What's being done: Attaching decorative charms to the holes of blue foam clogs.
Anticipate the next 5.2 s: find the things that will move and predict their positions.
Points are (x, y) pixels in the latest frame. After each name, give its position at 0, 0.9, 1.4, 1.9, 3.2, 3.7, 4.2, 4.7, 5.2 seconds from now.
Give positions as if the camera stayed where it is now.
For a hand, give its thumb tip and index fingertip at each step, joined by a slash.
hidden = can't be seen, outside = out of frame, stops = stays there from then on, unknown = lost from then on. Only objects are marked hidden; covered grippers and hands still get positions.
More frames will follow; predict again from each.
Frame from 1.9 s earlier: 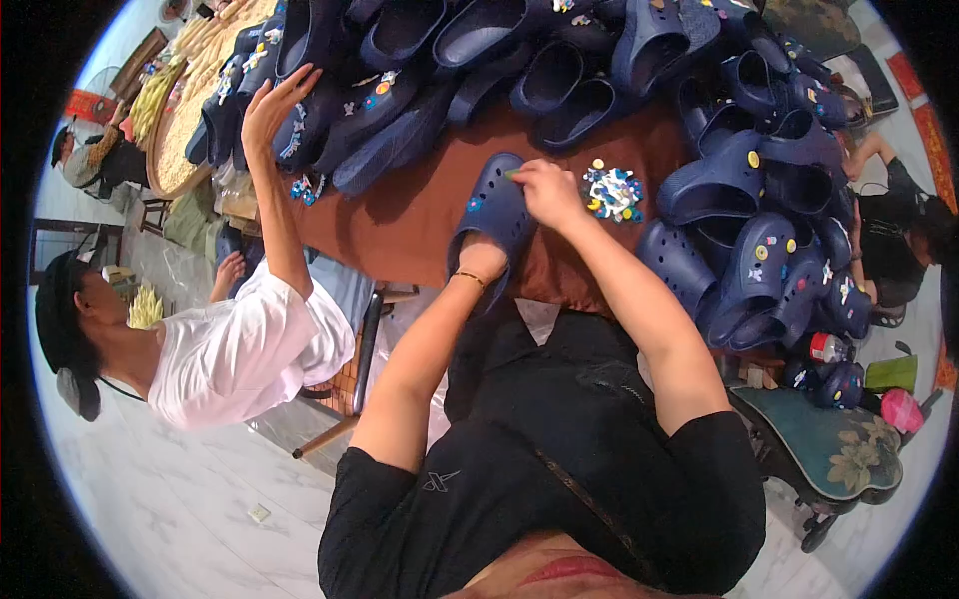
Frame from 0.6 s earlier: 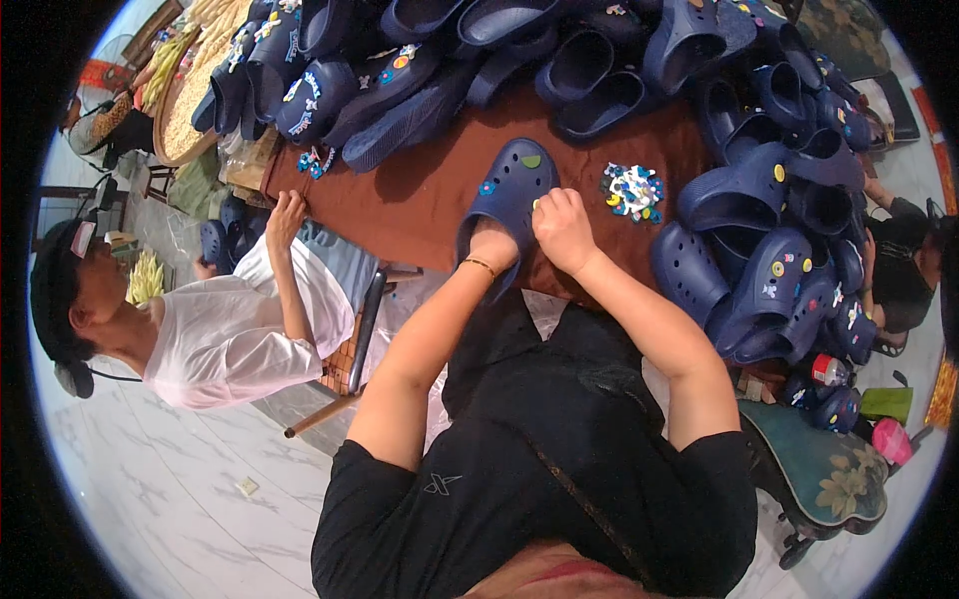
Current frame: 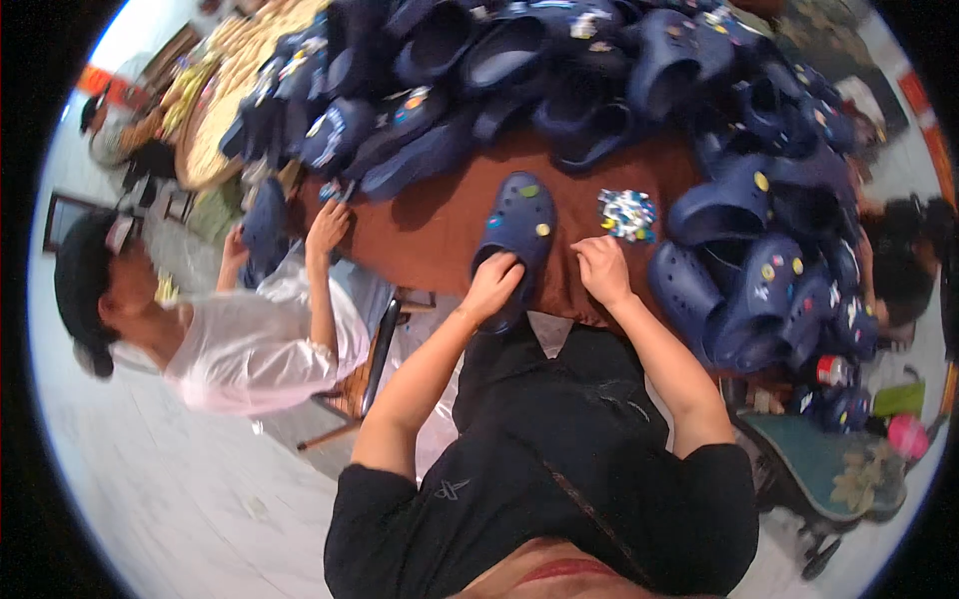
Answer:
navy clog with green, blue and yellow charms: (514, 243) (458, 206) stops
navy clog with pink, green and yellow charms: (814, 166) (818, 161) (798, 163) (555, 206) (558, 232) (549, 227) (543, 243) (526, 269) (532, 251)
green leaf-shaped charm: (527, 190) (498, 161) stops
round pale yellow charm: (542, 229) (491, 199) stops
left hand: (525, 275)/(515, 262) (475, 289)/(464, 258) (500, 291)/(488, 257) (545, 268)/(507, 208) (535, 299)/(508, 238) (526, 296)/(521, 238) (525, 308)/(519, 254) (494, 306)/(483, 258) (487, 264)/(483, 239)
right hand: (582, 254)/(578, 249) (781, 153)/(818, 187) (762, 203)/(782, 196) (584, 259)/(585, 231) (587, 222)/(578, 222) (552, 239)/(573, 241) (554, 246)/(561, 244) (616, 188)/(612, 191) (699, 230)/(697, 222)

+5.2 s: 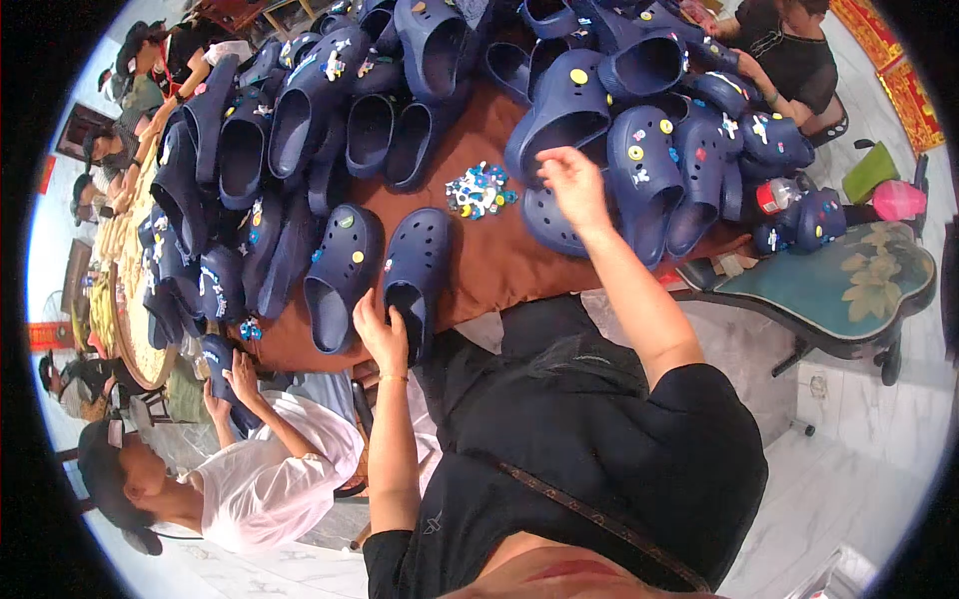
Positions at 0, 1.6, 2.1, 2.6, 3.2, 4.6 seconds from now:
left hand: (389, 312)/(373, 294) (429, 294)/(431, 296) stops
right hand: (546, 164)/(540, 158) (444, 244)/(440, 241) (441, 266)/(436, 259) (455, 176)/(462, 166) (424, 220)/(423, 215) (425, 224)/(421, 212)

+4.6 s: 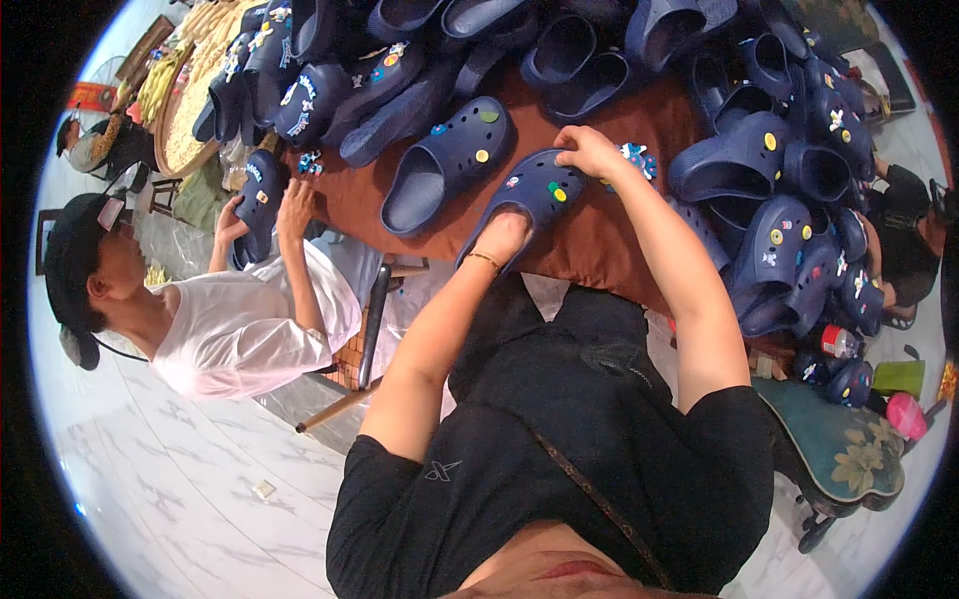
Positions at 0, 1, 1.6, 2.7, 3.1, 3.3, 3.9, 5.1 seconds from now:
navy clog with pink, green and yellow charms: (526, 201) (527, 202) (531, 207) (408, 110) stops
navy clog with red charm: (818, 171) (818, 171) (818, 171) (818, 171) (818, 171) (813, 167) (816, 163) (528, 198)
green and yellow charm: (556, 190) (558, 191) (559, 196) (452, 102) (460, 102) stops
left hand: (529, 230)/(525, 230) (533, 227)/(527, 224) (537, 230)/(532, 226) (425, 158)/(413, 127) (425, 220)/(418, 191) (424, 241)/(418, 215) (441, 258)/(441, 227) (545, 223)/(539, 226)
right hand: (559, 163)/(560, 150) (562, 154)/(561, 152) (567, 169)/(572, 155) (740, 182)/(740, 179) (832, 179)/(850, 202) (825, 193)/(827, 201) (831, 191)/(829, 204) (549, 162)/(559, 138)

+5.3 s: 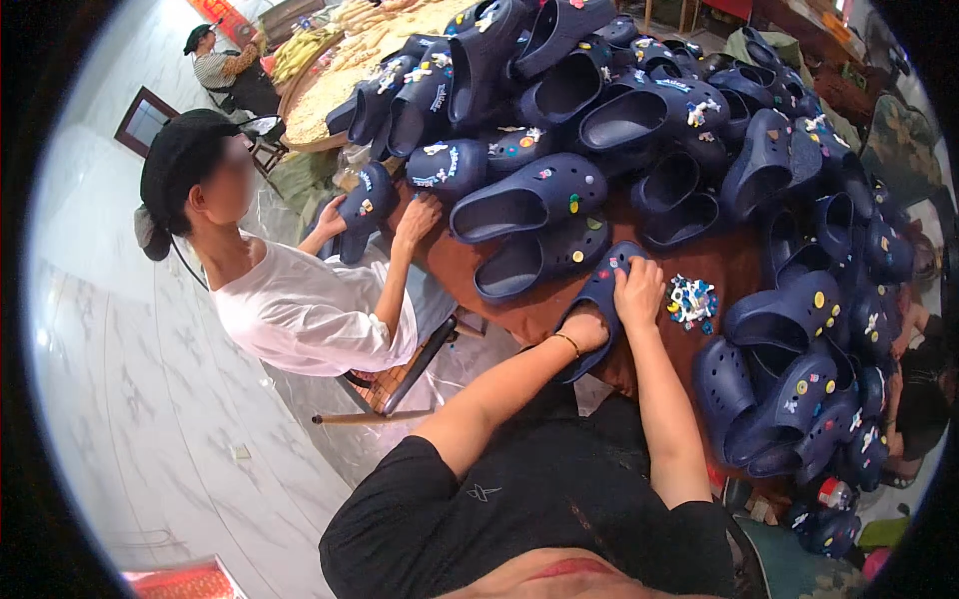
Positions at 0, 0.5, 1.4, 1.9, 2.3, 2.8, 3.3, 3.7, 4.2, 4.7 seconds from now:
right hand: (622, 272)/(635, 265) (614, 255)/(618, 254) (613, 302)/(619, 308) (623, 293)/(625, 307) (698, 281)/(699, 280) (667, 293)/(675, 285) (618, 313)/(631, 312) (703, 280)/(704, 278) (699, 281)/(700, 272) (668, 305)/(666, 292)

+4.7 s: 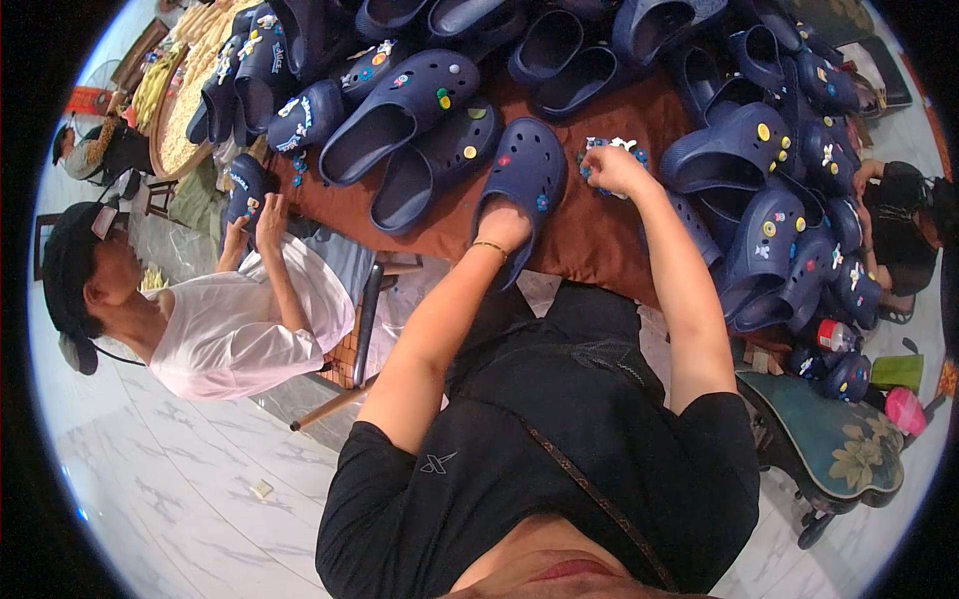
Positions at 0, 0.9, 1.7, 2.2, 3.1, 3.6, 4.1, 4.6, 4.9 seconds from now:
small pink and blue charm: hidden (576, 153) (551, 159) (553, 159) hidden hidden hidden (569, 178) (568, 171)
left hand: (524, 217)/(516, 221) (527, 220)/(518, 225) (527, 222)/(519, 227) (525, 223)/(518, 228) (527, 221)/(522, 227) (533, 223)/(524, 230) (536, 234)/(529, 238) (534, 234)/(532, 232) (528, 232)/(521, 236)
right hand: (594, 179)/(588, 166) (578, 153)/(575, 150) (556, 158)/(559, 152) (592, 145)/(604, 137) (532, 135)/(530, 132) (522, 135)/(518, 132) (495, 155)/(508, 142) (499, 156)/(502, 155) (537, 126)/(535, 123)

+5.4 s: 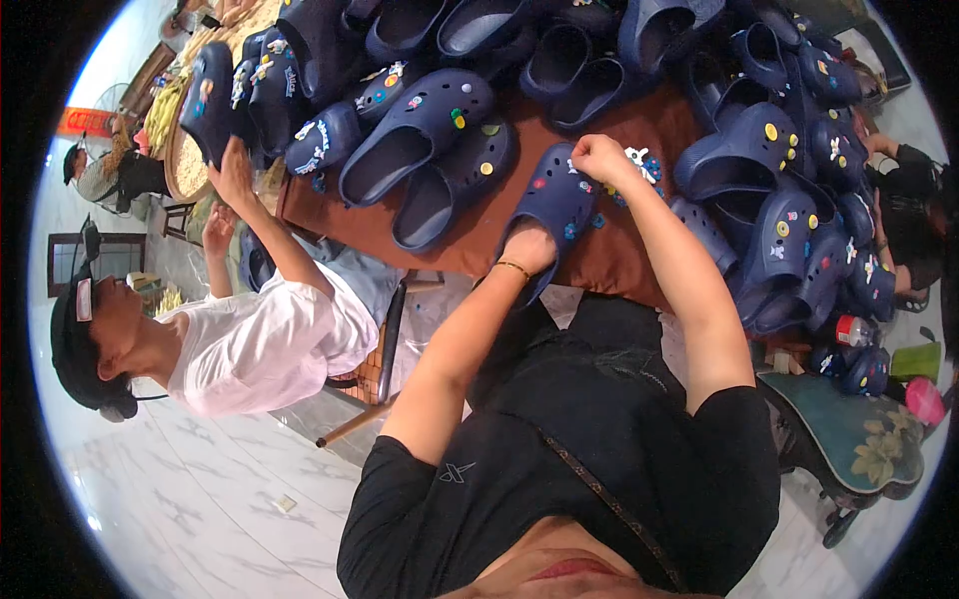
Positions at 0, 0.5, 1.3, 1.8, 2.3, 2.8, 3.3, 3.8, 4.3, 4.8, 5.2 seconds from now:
navy clog with red charm: (550, 211) (548, 209) outside (420, 27) stops
navy clog with round yellow charms: (736, 153) (736, 153) (736, 153) (734, 147) (704, 144) (538, 204) (539, 210) (540, 210) (538, 215) (542, 212) (532, 215)
blue flower-shaped charm: (569, 231) (570, 227) outside outside outside hidden hidden hidden hidden hidden hidden
left hand: (550, 246)/(542, 252) (553, 244)/(545, 246) (459, 11)/(424, 6) (431, 99)/(417, 59) (526, 228)/(539, 206) (523, 262)/(529, 240) (545, 240)/(536, 233) (546, 239)/(540, 239) stops
right hand: (578, 164)/(579, 161) (575, 160)/(581, 158) (649, 189)/(649, 185) (754, 181)/(776, 170) (750, 136)/(751, 133) (556, 218)/(564, 209) (599, 219)/(610, 215) (591, 176)/(598, 164) (577, 188)/(590, 176) (591, 162)/(592, 154) (561, 173)/(570, 165)

